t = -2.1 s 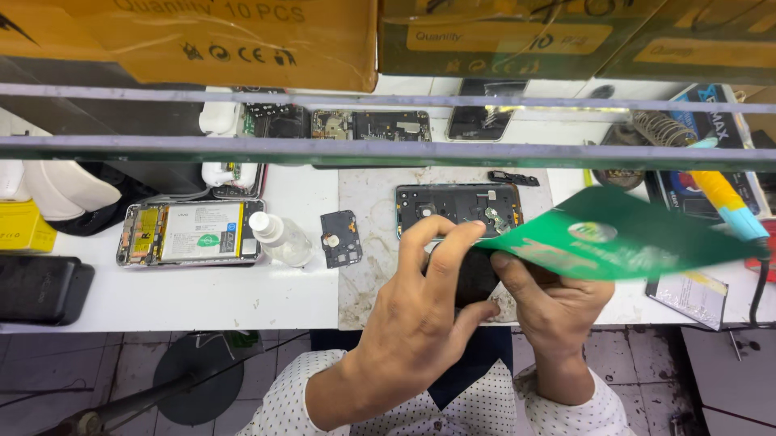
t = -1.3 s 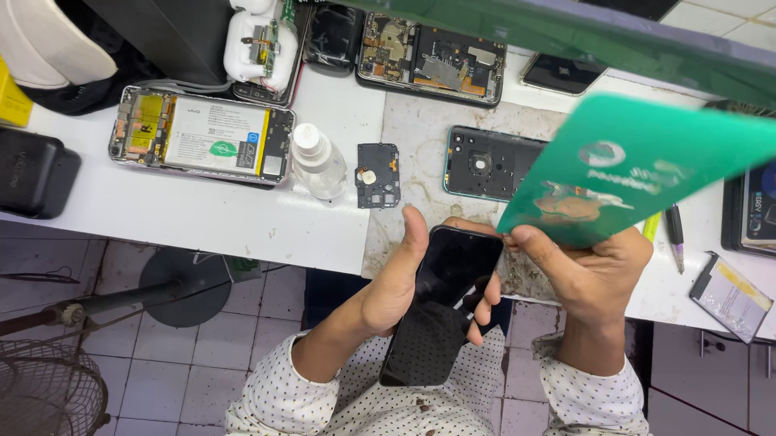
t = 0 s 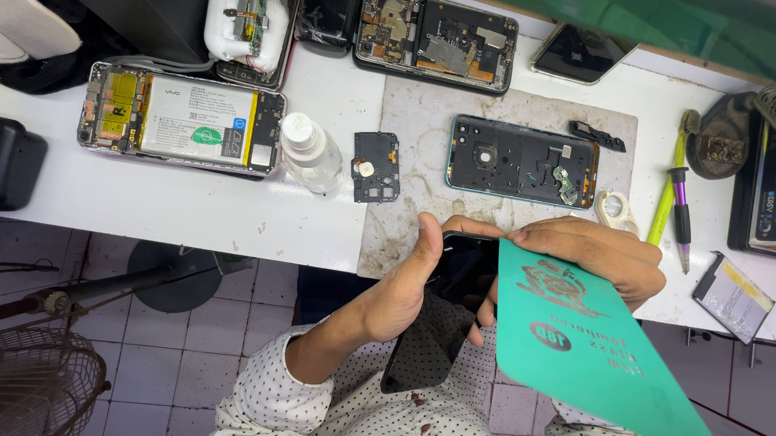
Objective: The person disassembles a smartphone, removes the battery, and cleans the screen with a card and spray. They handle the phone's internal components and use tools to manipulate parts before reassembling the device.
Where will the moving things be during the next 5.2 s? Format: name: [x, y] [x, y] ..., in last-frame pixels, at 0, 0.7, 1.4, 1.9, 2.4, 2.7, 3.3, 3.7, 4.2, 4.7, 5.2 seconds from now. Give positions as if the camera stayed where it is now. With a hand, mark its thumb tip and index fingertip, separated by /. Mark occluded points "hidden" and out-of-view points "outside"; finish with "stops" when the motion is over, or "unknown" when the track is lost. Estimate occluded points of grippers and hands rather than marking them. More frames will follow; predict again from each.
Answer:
black smartphone: [441, 312] [435, 314] [441, 316] [442, 292] [432, 262] [436, 260] [438, 259] [445, 272] [436, 281] [479, 290] [456, 297]
green plastic card: [582, 339] [602, 344] [639, 315] [706, 208] [626, 259] [624, 290] [613, 312] [538, 232] [590, 271] [565, 321] [685, 292]
left hand: [418, 215]/[510, 242] [411, 214]/[503, 248] [412, 217]/[502, 251] [377, 198]/[499, 221] [334, 196]/[455, 186] [340, 196]/[456, 184] [342, 200]/[458, 186] [382, 209]/[489, 218] [392, 185]/[477, 227] [457, 182]/[539, 248] [441, 192]/[529, 230]
right hand: [499, 284]/[522, 224] [514, 265]/[513, 224] [514, 246]/[528, 236] [562, 261]/[565, 257] [498, 274]/[521, 268] [499, 275]/[525, 278] [503, 274]/[534, 271] [521, 279]/[521, 277] [589, 383]/[661, 292] [581, 263]/[595, 228] [576, 244]/[581, 230]

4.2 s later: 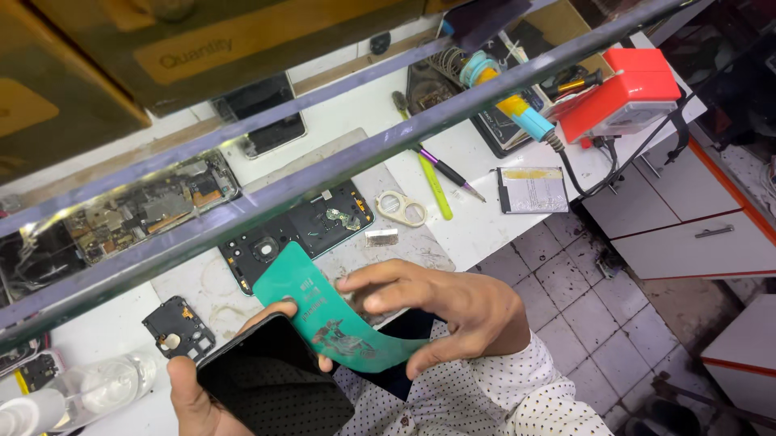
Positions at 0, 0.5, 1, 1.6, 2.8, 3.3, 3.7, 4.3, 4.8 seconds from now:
black smartphone: [276, 390] [304, 374] [286, 398] [282, 392] [284, 400] [283, 386] [292, 397] [280, 366] [272, 376]
green plastic card: [330, 317] [382, 341] [417, 267] [364, 269] [363, 274] [245, 213] [166, 231] [172, 248] [164, 250]
clear spray bottle: [91, 394] [91, 394] [91, 394] [91, 394] [91, 394] [91, 394] [91, 394] [305, 223] [304, 261]
left hand: [165, 362]/[290, 313] [216, 316]/[333, 299] [208, 335]/[312, 295] [213, 328]/[311, 301] [215, 324]/[298, 292] [173, 332]/[235, 270] [161, 335]/[226, 280] [160, 331]/[215, 271] [147, 342]/[214, 276]
right hand: [410, 384]/[363, 306] [369, 285]/[344, 263] [340, 284]/[342, 267] [294, 310]/[294, 288] [293, 310]/[286, 291] [311, 237]/[311, 174] outside/[32, 378] [264, 209]/[206, 126] [269, 263]/[216, 205]

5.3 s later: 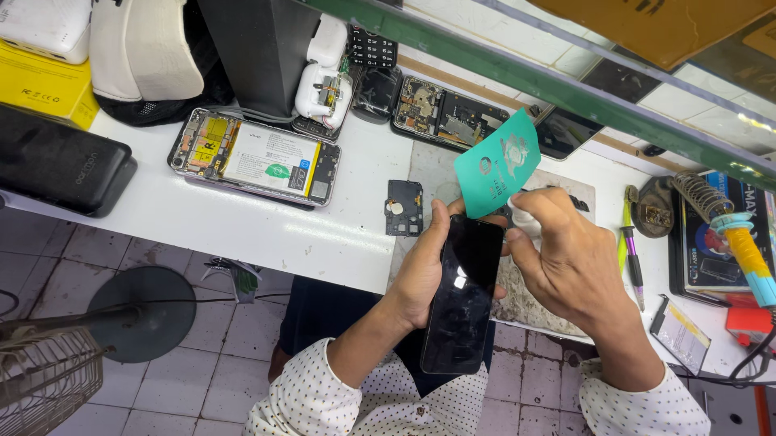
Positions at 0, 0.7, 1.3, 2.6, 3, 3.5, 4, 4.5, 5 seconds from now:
black smartphone: [463, 296] [457, 296] [454, 297] [460, 305] [452, 307] [456, 292] [463, 307] [465, 318] [467, 323]
green plastic card: [498, 163] [485, 165] [487, 164] [486, 178] [495, 148] [478, 160] [539, 177] [612, 237] [602, 259]
clear spray bottle: [526, 220] [511, 226] [512, 234] [408, 180] [355, 188] [362, 209] stops
left hand: [432, 205]/[489, 201] [425, 200]/[483, 194] [425, 198]/[484, 194] [445, 196]/[500, 220] [432, 209]/[474, 212] [416, 205]/[471, 201] [446, 209]/[505, 218] [462, 218]/[513, 241] [463, 218]/[512, 244]
right hand: [510, 230]/[520, 191] [485, 223]/[486, 190] [486, 244]/[481, 208] [405, 199]/[448, 117] [352, 207]/[351, 118] [517, 194]/[528, 199] [517, 213]/[507, 195] [510, 247]/[511, 228] [506, 245]/[511, 230]

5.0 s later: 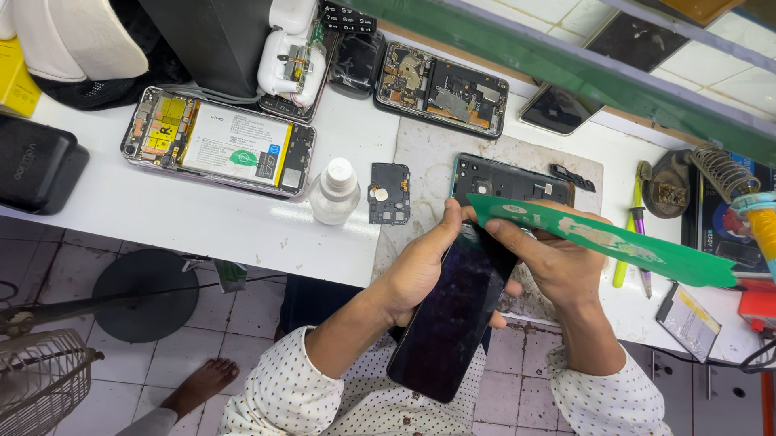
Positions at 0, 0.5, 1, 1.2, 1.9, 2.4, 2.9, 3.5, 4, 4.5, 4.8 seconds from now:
black smartphone: [453, 312] [455, 316] [454, 315] [454, 316] [456, 318] [459, 320] [461, 326] stops
green plastic card: [600, 239] [599, 238] [599, 233] [609, 222] [617, 219] [628, 279] [634, 322] [584, 336] [631, 317] [621, 324] [625, 302]
left hand: [446, 200]/[502, 226] [449, 201]/[506, 218] [448, 201]/[513, 240] [447, 203]/[507, 225] [454, 210]/[518, 222] [460, 213]/[524, 214] [466, 225]/[529, 220] [471, 227]/[529, 207] [472, 230]/[527, 207] [474, 235]/[528, 213] [474, 237]/[531, 214]
right hand: [496, 227]/[502, 210] [494, 226]/[496, 209] [491, 222]/[498, 206] [495, 225]/[497, 210] [503, 224]/[510, 209] [518, 252]/[529, 238] [512, 260]/[529, 252] [505, 268]/[522, 255] [510, 268]/[527, 259] [502, 271]/[518, 256] [507, 277]/[519, 262]

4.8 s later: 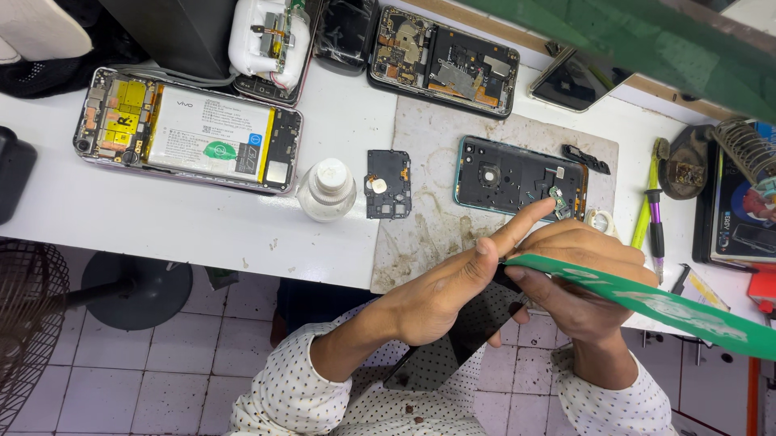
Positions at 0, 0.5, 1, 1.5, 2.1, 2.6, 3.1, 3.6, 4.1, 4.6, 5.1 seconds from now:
black smartphone: [463, 332] [463, 335] [470, 328] [498, 320] [509, 313] [502, 333] [585, 366] [588, 249] [593, 231] [572, 234] [565, 233]
green plastic card: [643, 303] [639, 287] [644, 310] [560, 383] [591, 383] [660, 321] [774, 376] [774, 378] [758, 264] [746, 270] [750, 284]
left hand: [476, 239]/[540, 201] [477, 236]/[539, 200] [481, 236]/[537, 194] [495, 283]/[549, 229] [502, 289]/[553, 244] [507, 300]/[548, 214] [613, 380]/[622, 200] [605, 290]/[659, 234] [613, 249]/[625, 218] [608, 249]/[628, 214] [597, 260]/[607, 229]
right hand: [511, 270]/[526, 255] [513, 264]/[522, 252] [515, 269]/[531, 257] [516, 302]/[530, 291] [525, 334]/[538, 290] [527, 312]/[538, 290] [597, 320]/[629, 300] [637, 280]/[674, 259] [603, 213]/[631, 189] [595, 222]/[624, 194] [595, 231]/[618, 207]

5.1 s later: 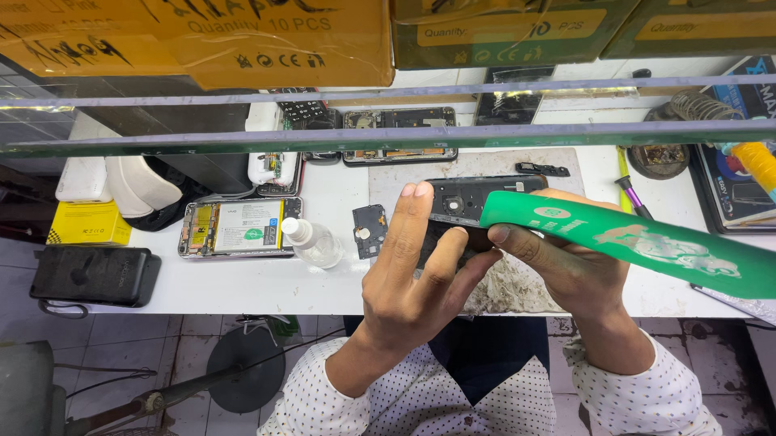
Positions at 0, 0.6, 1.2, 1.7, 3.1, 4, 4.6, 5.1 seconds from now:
black smartphone: [451, 240] [452, 243] [462, 243] [453, 246] [490, 280] [396, 309] [258, 385] [298, 359]
green plastic card: [630, 240] [627, 230] [575, 203] [561, 194] stops
clear spray bottle: [312, 243] [312, 243] [312, 243] [312, 243] [312, 243] [312, 243] [345, 278] [394, 315]
left hand: [500, 254]/[458, 228] [495, 244]/[463, 218] [498, 246]/[466, 224] [493, 247]/[420, 206] [508, 300]/[458, 208] [423, 326]/[360, 251] [190, 378]/[245, 310] [224, 382]/[319, 283]
right hand: [498, 234]/[506, 211] [504, 235]/[514, 213] [527, 222]/[528, 217] [543, 237]/[557, 244] [531, 241]/[523, 254] [411, 259]/[410, 229] [322, 293]/[321, 233] [375, 340]/[385, 263]

